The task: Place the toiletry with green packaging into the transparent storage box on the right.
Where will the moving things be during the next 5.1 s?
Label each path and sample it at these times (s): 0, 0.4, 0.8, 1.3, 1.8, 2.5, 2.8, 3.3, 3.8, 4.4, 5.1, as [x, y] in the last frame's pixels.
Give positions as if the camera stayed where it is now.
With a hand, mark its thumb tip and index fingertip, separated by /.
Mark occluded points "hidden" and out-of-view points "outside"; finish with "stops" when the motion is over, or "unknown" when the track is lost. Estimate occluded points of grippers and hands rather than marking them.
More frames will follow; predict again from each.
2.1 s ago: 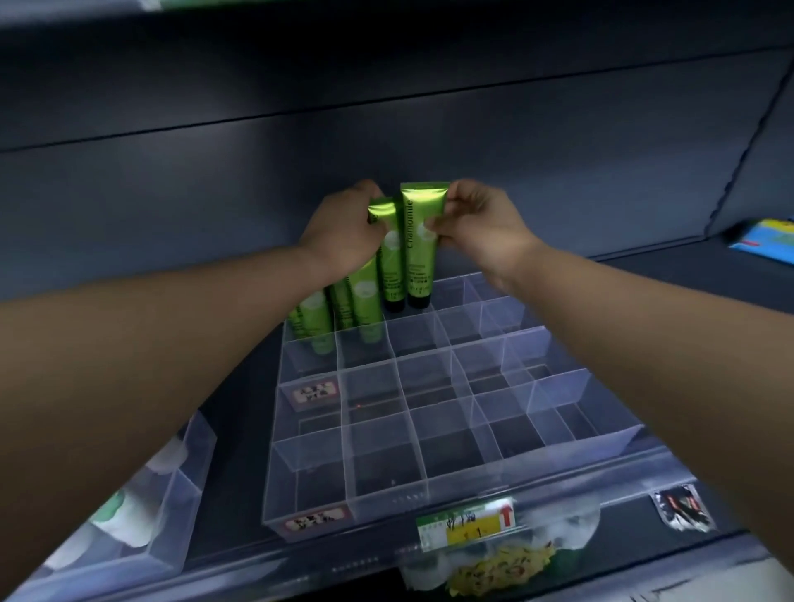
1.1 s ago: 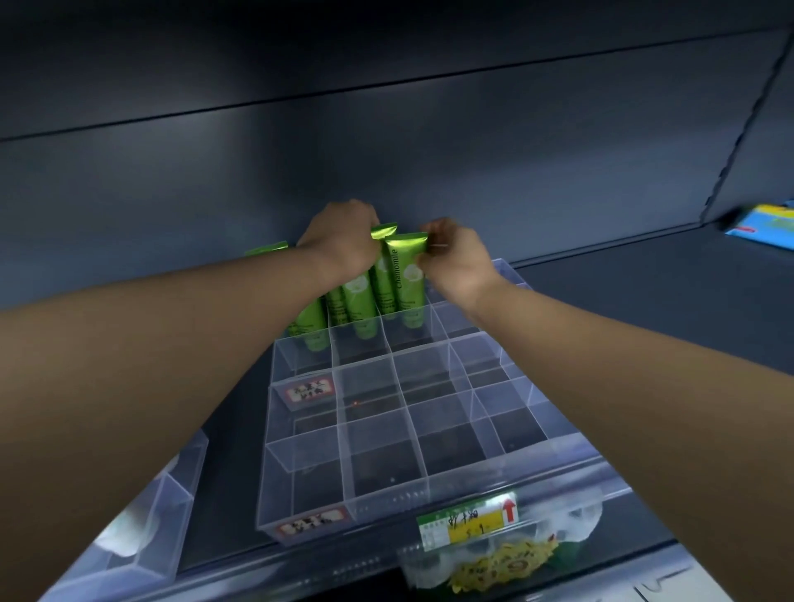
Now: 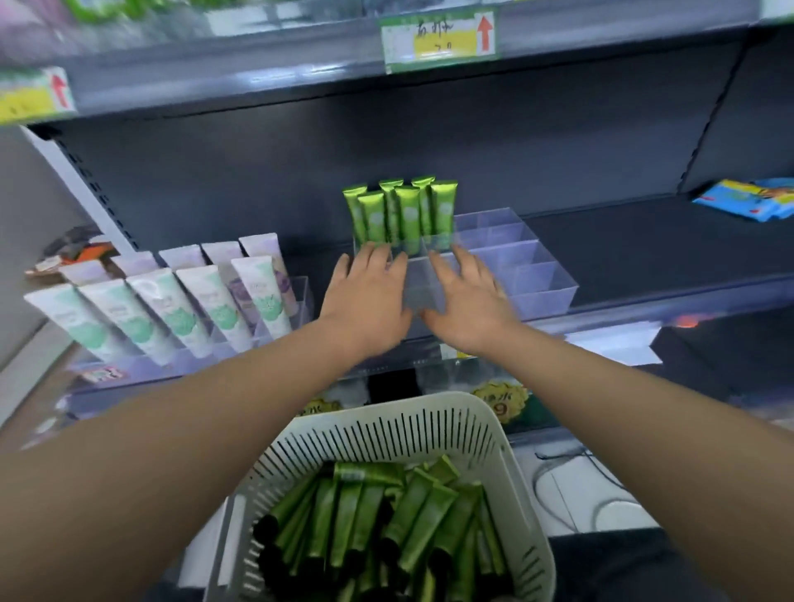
green tube with black cap: [407, 511] [407, 511] [407, 511] [407, 511] [408, 523] [386, 509] [388, 505] [407, 457] [431, 356] [464, 239] [467, 187]
green tube with black cap: [426, 528] [426, 528] [426, 528] [426, 528] [422, 541] [422, 533] [427, 520] [438, 473] [464, 382] [487, 259] [486, 186]
left hand: [412, 306]/[403, 247] [391, 402]/[387, 344] [392, 471]/[388, 438] [407, 497]/[399, 498] [423, 492]/[410, 488] [396, 490]/[382, 484] [400, 485]/[390, 477] [408, 433]/[411, 413] [430, 332]/[432, 320] [465, 202]/[464, 183] [470, 158]/[473, 150]
right hand: [418, 307]/[433, 246] [424, 407]/[437, 344] [437, 480]/[447, 438] [434, 509]/[449, 486] [430, 505]/[438, 504] [423, 506]/[432, 476] [424, 494]/[435, 473] [434, 453]/[438, 441] [468, 355]/[468, 348] [493, 222]/[492, 220] [491, 160]/[495, 157]

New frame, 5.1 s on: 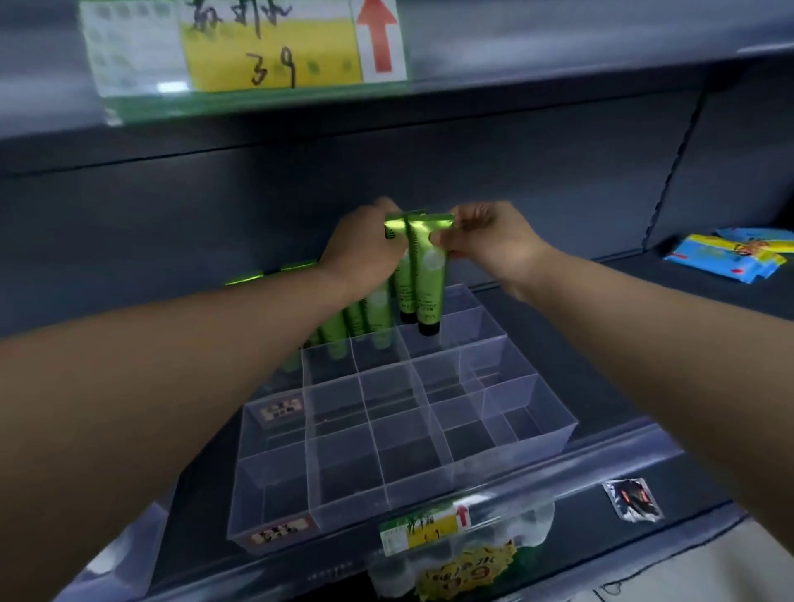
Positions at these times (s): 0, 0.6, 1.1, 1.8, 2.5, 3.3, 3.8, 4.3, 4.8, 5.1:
green tube with black cap: [404, 271] [398, 270] [400, 288] stops
green tube with black cap: [429, 273] [421, 278] [421, 294] stops
left hand: [403, 235]/[406, 225] [391, 245]/[398, 232] [394, 266]/[404, 253] [393, 263]/[399, 236] [354, 401]/[339, 319] outside outside outside outside outside
right hand: [433, 240]/[438, 239] [429, 254]/[426, 252] [431, 264]/[419, 261] [423, 259]/[422, 238] [356, 394]/[374, 317] outside outside outside outside outside

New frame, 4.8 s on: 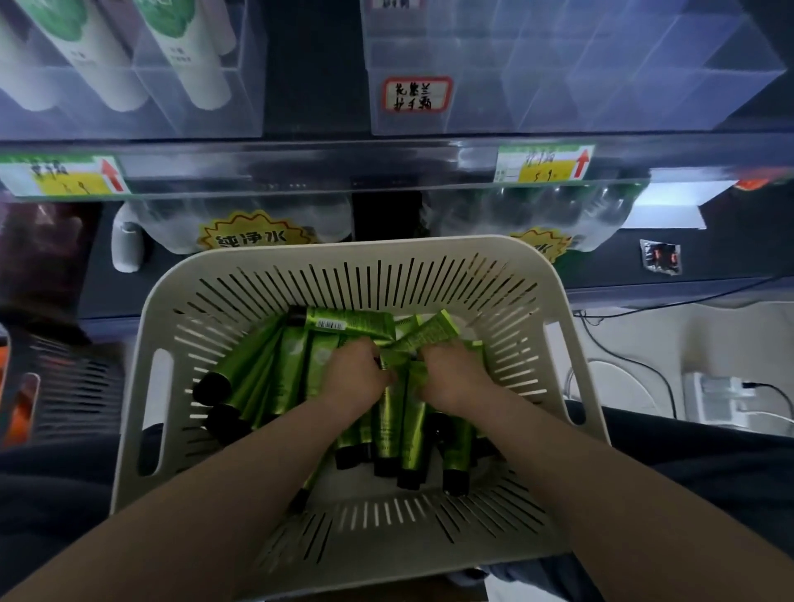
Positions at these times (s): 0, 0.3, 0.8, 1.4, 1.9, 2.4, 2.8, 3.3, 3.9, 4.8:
green tube with black cap: [390, 416] [388, 417] [386, 409] [425, 334] [603, 145] outside outside outside outside outside
green tube with black cap: [416, 425] [413, 425] [418, 422] [493, 363] [721, 168] outside outside outside outside outside
left hand: [397, 374]/[381, 366] [393, 382]/[378, 369] [389, 376]/[379, 368] [436, 305]/[431, 283] [666, 42]/[655, 28] outside outside outside outside outside
right hand: [412, 390]/[421, 362] [419, 385]/[416, 363] [421, 389]/[420, 374] [485, 334]/[492, 302] [723, 131]/[780, 90] outside outside outside outside outside

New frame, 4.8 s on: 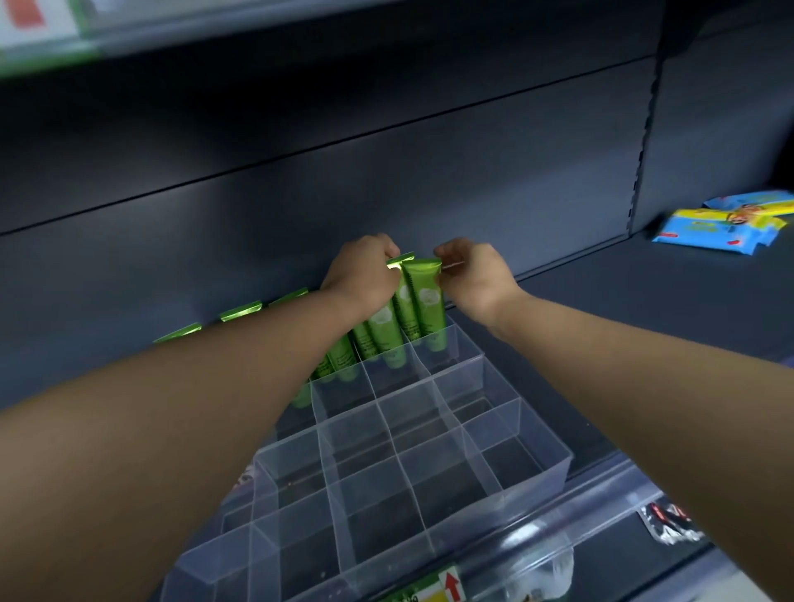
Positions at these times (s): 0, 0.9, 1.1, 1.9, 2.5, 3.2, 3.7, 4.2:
left hand: [391, 270]/[398, 258] [332, 424]/[323, 326] [283, 577]/[262, 433] outside outside outside outside outside
right hand: [441, 271]/[434, 251] [353, 449]/[364, 333] [303, 600]/[318, 433] outside outside outside outside outside

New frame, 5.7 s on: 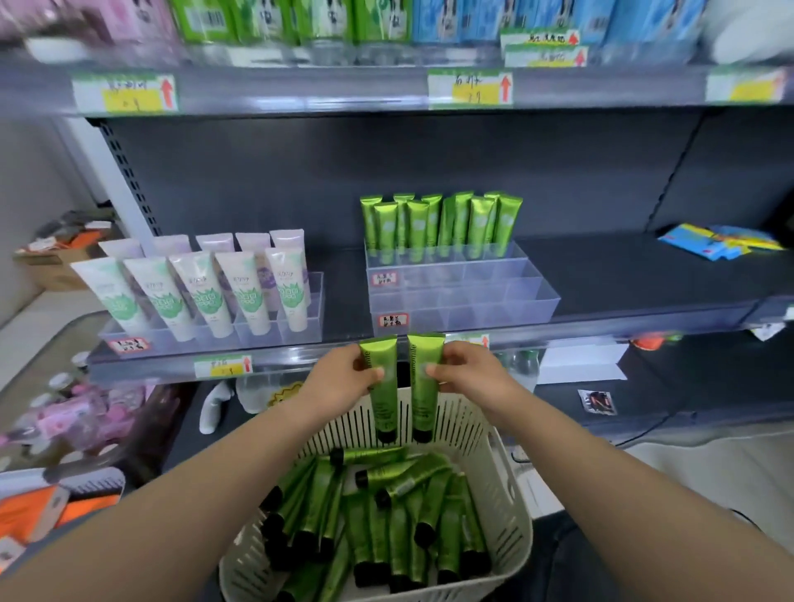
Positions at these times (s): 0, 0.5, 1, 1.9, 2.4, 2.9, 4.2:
green tube with black cap: [383, 389] [381, 275] [375, 232] [371, 245] [373, 243] stops
green tube with black cap: [424, 387] [417, 283] [403, 236] [386, 246] stops
left hand: [385, 368]/[383, 369] [375, 255]/[372, 253] [366, 209]/[365, 209] [367, 233]/[365, 230] [365, 237]/[356, 230] [376, 242]/[371, 203] [368, 476]/[359, 439]
right hand: [423, 369]/[419, 360] [419, 260]/[427, 258] [402, 221]/[416, 219] [386, 240]/[399, 237] [388, 238]/[401, 215] [384, 246]/[392, 210] [399, 480]/[406, 439]

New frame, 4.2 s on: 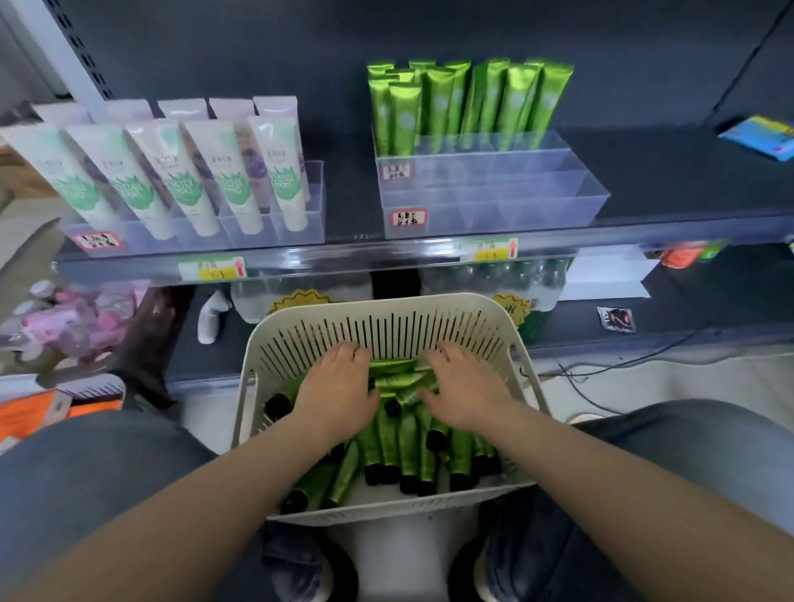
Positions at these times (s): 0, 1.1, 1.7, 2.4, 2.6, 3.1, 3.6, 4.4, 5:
green tube with black cap: [370, 447] [370, 447] [370, 447] [367, 450] [363, 451] [352, 437] [389, 356] [484, 137] [458, 64]
green tube with black cap: [388, 444] [388, 444] [388, 444] [386, 444] [384, 442] [386, 428] [431, 351] [522, 159] [479, 75]
left hand: [381, 382]/[370, 346] [369, 404]/[372, 400] [370, 412]/[376, 394] [371, 427]/[375, 396] [362, 425]/[362, 403] [350, 402]/[358, 401] [380, 314]/[390, 309] [456, 80]/[471, 86] [436, 26]/[454, 30]
right hand: [414, 387]/[422, 347] [378, 413]/[381, 400] [377, 418]/[377, 392] [382, 426]/[384, 394] [383, 421]/[379, 395] [394, 402]/[386, 395] [435, 316]/[436, 310] [522, 126]/[522, 117] [484, 47]/[481, 46]

